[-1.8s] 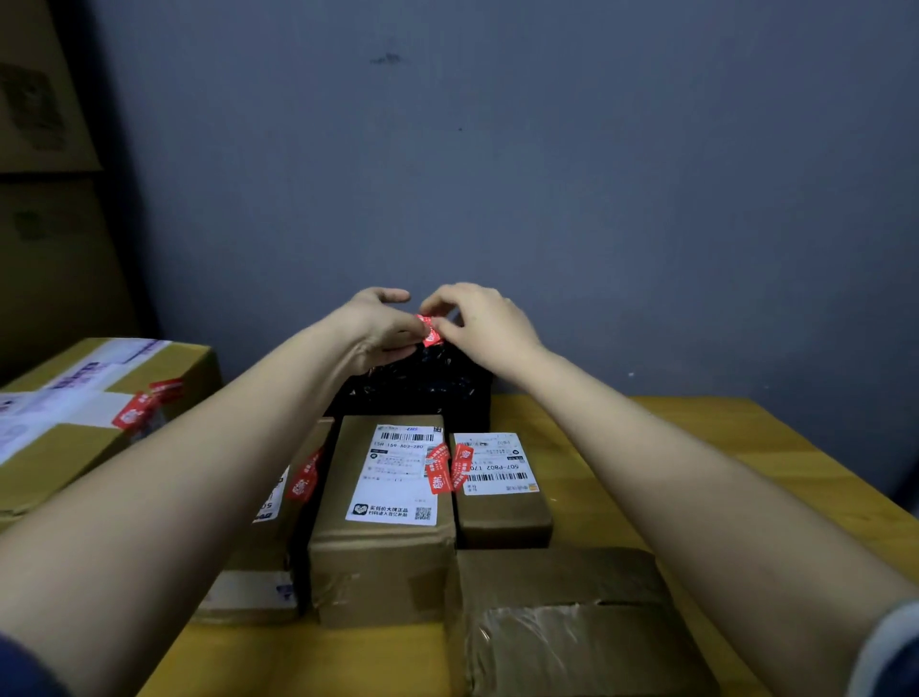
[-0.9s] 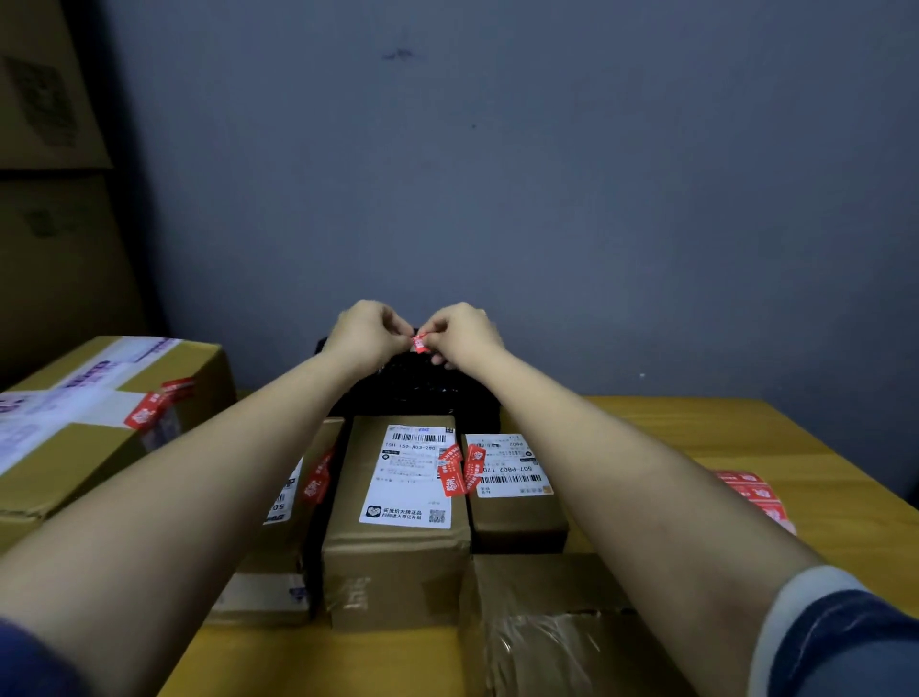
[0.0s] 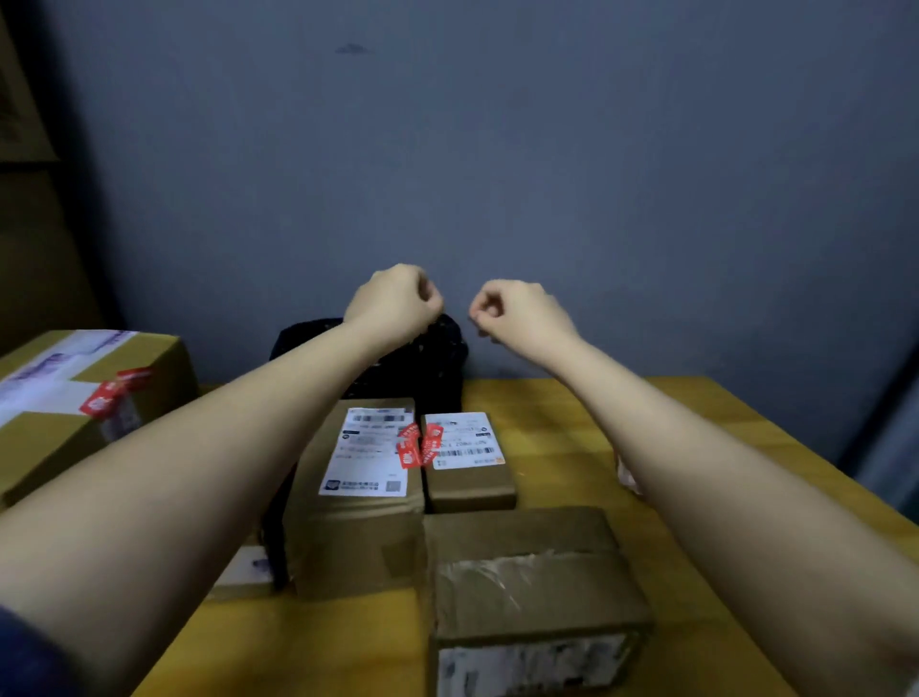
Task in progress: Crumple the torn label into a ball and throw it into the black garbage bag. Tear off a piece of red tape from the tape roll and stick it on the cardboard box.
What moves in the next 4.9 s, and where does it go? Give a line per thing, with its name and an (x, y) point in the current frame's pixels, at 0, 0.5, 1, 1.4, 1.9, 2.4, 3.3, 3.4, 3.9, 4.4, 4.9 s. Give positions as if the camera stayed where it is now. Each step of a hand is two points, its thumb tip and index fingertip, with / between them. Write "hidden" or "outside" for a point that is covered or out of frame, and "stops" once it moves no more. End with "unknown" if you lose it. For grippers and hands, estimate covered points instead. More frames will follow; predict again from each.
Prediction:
roll of red tape labels: (627, 476) (627, 476) (708, 466) (687, 475) (695, 486) (684, 485) (758, 516) (743, 511) (711, 502) (794, 551) (753, 512)
left hand: (432, 296)/(430, 308) (701, 397)/(662, 370) (711, 476)/(665, 433) (670, 502)/(636, 461) (664, 496)/(642, 467) (640, 489)/(645, 468) (734, 509)/(720, 477) (704, 499)/(702, 475) (679, 483)/(639, 461) (765, 514)/(735, 457) (721, 500)/(716, 492)
right hand: (481, 313)/(476, 320) (697, 410)/(693, 409) (710, 478)/(712, 461) (714, 489)/(714, 465) (708, 478)/(707, 456) (724, 488)/(713, 457) (742, 452)/(767, 489) (756, 447)/(742, 476) (738, 484)/(736, 468) (757, 484)/(741, 460) (772, 450)/(766, 433)

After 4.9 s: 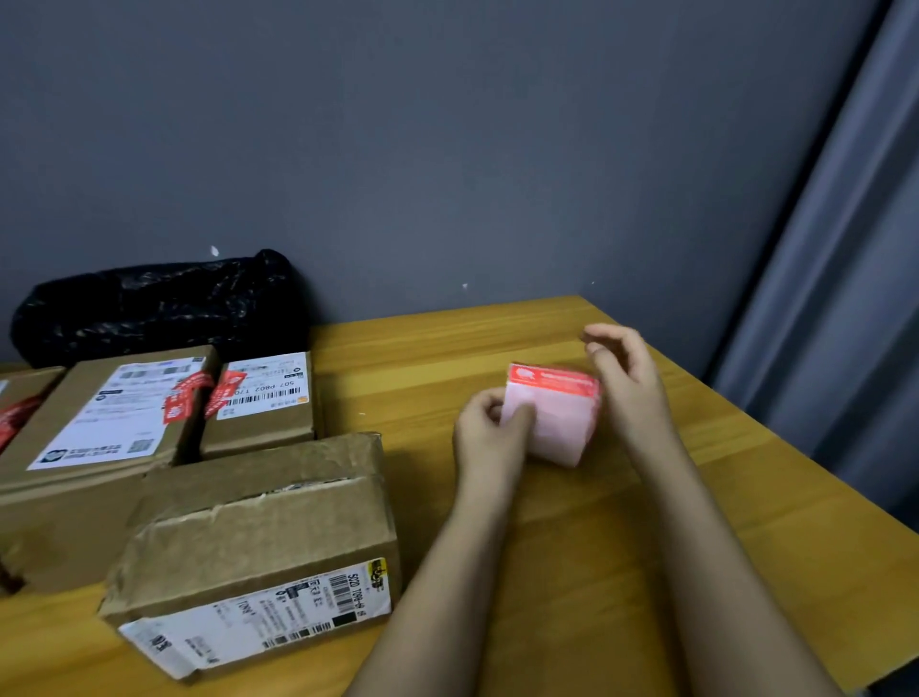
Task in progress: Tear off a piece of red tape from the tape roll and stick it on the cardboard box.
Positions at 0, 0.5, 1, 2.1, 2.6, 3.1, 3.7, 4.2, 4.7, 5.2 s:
roll of red tape labels: (551, 412) (505, 376) (496, 394) (496, 403) (493, 402) (490, 401) (491, 404) (496, 403) stops
left hand: (535, 406)/(531, 400) (509, 409)/(493, 401) (482, 409)/(450, 375) (489, 430)/(475, 375) (485, 430)/(474, 376) (484, 426)/(471, 372) (497, 424)/(494, 380) (495, 422)/(487, 377) stops
right hand: (588, 350)/(581, 333) (537, 368)/(536, 363) (523, 389)/(539, 370) (522, 398)/(527, 371) (519, 396)/(524, 374) (523, 386)/(528, 375) (520, 391)/(518, 372) (518, 392)/(518, 372) (515, 395)/(516, 376) (520, 392)/(524, 379)

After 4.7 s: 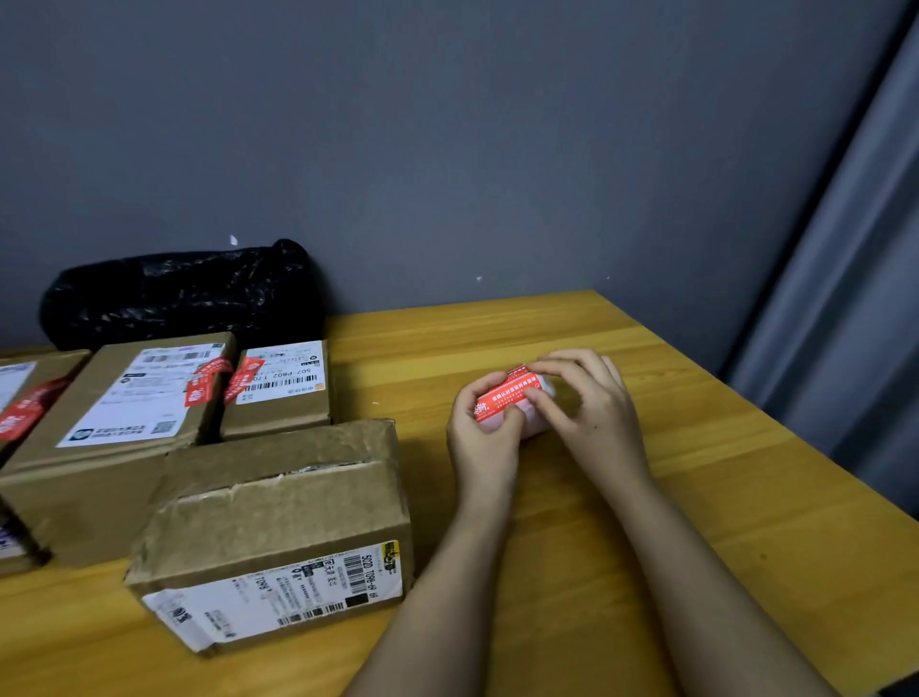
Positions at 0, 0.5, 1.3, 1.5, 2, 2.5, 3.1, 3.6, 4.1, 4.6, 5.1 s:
roll of red tape labels: (511, 400) (511, 401) (502, 398) (497, 397) (484, 397) (484, 400) (453, 390) (426, 389) stops
red tape strip: hidden hidden hidden hidden (497, 403) (535, 381) (537, 373) (491, 301) (281, 305) (289, 438) (285, 465)
left hand: (512, 413)/(500, 377) (511, 410)/(497, 374) (513, 417)/(493, 363) (516, 408)/(491, 362) (508, 405)/(471, 357) (494, 414)/(455, 361) (539, 420)/(473, 367) (463, 251)/(449, 242) (211, 281)/(195, 309) (212, 397)/(188, 434) (220, 422)/(192, 431)
right hand: (530, 386)/(530, 368) (535, 384)/(538, 371) (535, 388)/(541, 389) (533, 395)/(540, 392) (520, 395)/(525, 389) (567, 362)/(570, 364) (568, 370)/(572, 373) (506, 290)/(509, 291) (334, 292)/(333, 295) (320, 403)/(343, 419) (317, 431)/(332, 449)

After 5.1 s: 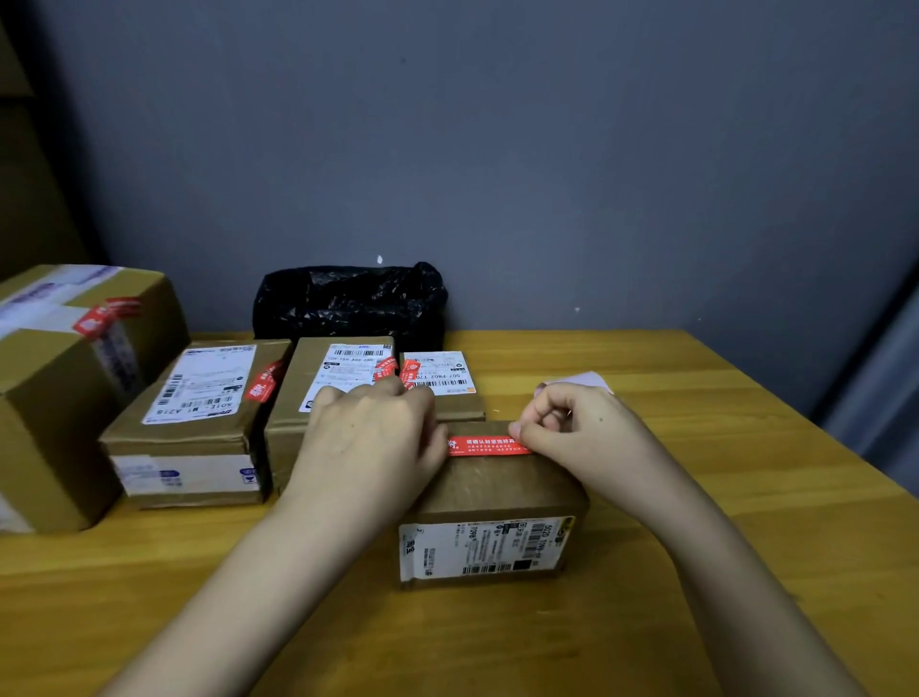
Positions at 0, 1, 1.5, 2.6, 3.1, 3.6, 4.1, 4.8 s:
red tape strip: (488, 446) (484, 450) (492, 452) (474, 452) (505, 430) (575, 422) (603, 406) (593, 291)
worn cardboard box with side shipping label: (491, 502) (491, 502) (491, 502) (479, 500) (520, 482) (583, 481) (616, 468) (598, 355)
left hand: (452, 406)/(428, 410) (426, 448)/(403, 446) (467, 491)/(465, 429) (466, 539)/(473, 390) (487, 518)/(501, 364) (547, 503)/(572, 356) (576, 483)/(590, 342) (577, 348)/(575, 238)
right hand: (506, 423)/(522, 438) (510, 428)/(524, 436) (511, 466)/(490, 410) (527, 537)/(504, 388) (555, 520)/(535, 400) (628, 518)/(609, 401) (668, 485)/(669, 378) (575, 341)/(651, 294)

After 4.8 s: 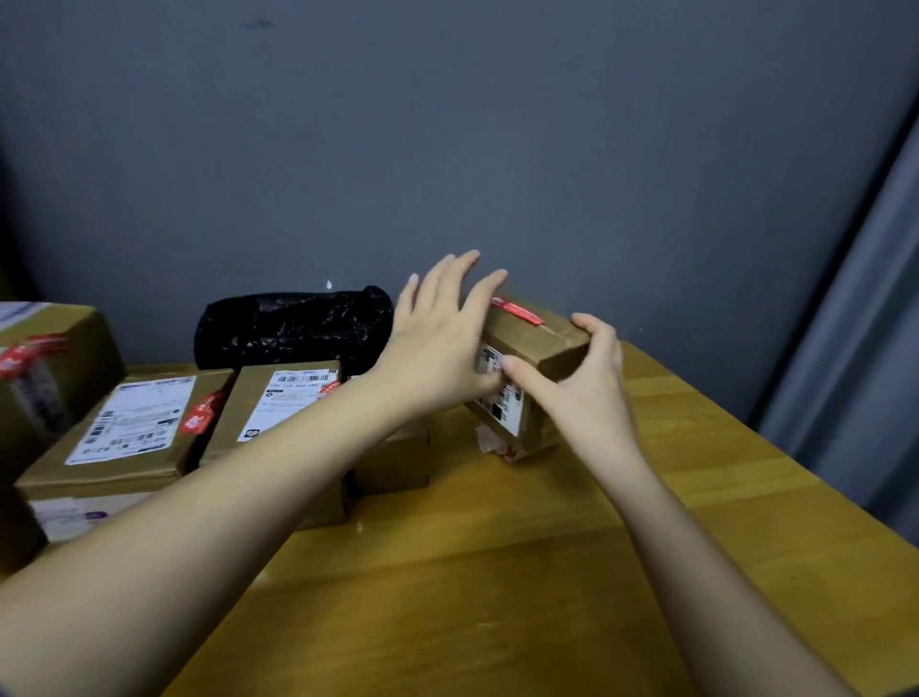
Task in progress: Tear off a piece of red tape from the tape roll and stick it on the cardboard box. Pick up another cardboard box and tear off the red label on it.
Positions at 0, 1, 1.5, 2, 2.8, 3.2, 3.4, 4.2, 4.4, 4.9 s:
roll of red tape labels: (495, 441) (511, 426) (534, 415) (553, 413) (570, 427) stops
red tape strip: (517, 310) (451, 290) (469, 314) (491, 354) (484, 359) stops
worn cardboard box with side shipping label: (524, 369) (469, 332) (483, 354) (502, 389) (464, 415) stops
small cardboard box with barcode label: (392, 457) (392, 457) (392, 457) (392, 457) (392, 457) (375, 416) (375, 414) (404, 336) (412, 341) (427, 369)
left hand: (506, 364)/(498, 262) (496, 318)/(419, 280) (514, 345)/(441, 301) (540, 389)/(466, 357) (390, 355)/(403, 341) (353, 385)/(372, 376) (368, 383)/(373, 372) (391, 324)/(335, 310) (423, 356)/(396, 345) (435, 442)/(400, 380)
right hand: (502, 358)/(572, 310) (523, 390)/(524, 370) (527, 415)/(538, 391) (543, 415)/(557, 381) (416, 415)/(406, 400) (350, 440)/(368, 391) (341, 441)/(382, 387) (398, 381)/(456, 304) (407, 388)/(471, 305) (461, 400)/(490, 364)

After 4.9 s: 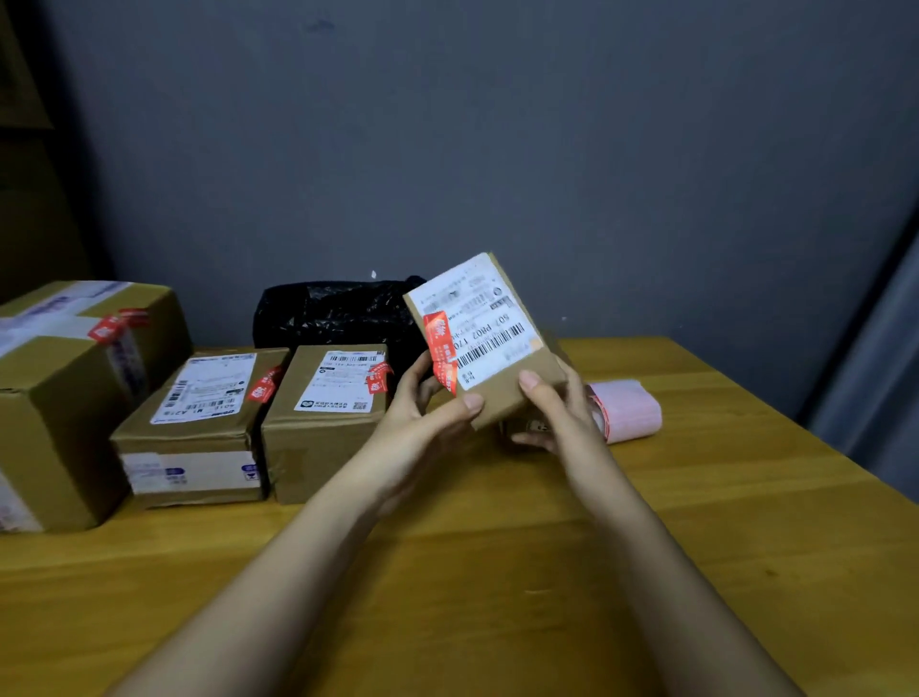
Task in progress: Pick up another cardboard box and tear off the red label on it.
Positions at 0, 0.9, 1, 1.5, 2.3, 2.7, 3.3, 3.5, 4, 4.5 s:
small cardboard box with barcode label: (482, 341) (485, 401) (494, 408) (508, 423) (496, 446) (493, 446) (474, 409) (463, 400) stops
red printed seal label: hidden (505, 381) (508, 393) (514, 434) (504, 424) (504, 424) (505, 424) (500, 423) (498, 430) (499, 438)
left hand: (486, 413)/(448, 359) (456, 431)/(410, 353) (469, 446)/(417, 362) (482, 488)/(419, 378) (459, 483)/(421, 394) (461, 485)/(418, 393) (456, 478)/(388, 365) (447, 472)/(374, 366) (440, 464)/(375, 370) (440, 465)/(383, 373)
right hand: (511, 375)/(537, 343) (522, 424)/(561, 336) (513, 429)/(566, 340) (527, 453)/(575, 367) (534, 436)/(559, 409) (540, 433)/(549, 428) (549, 430)/(552, 412) (538, 438)/(540, 417) (524, 442)/(521, 416) (527, 436)/(526, 438)

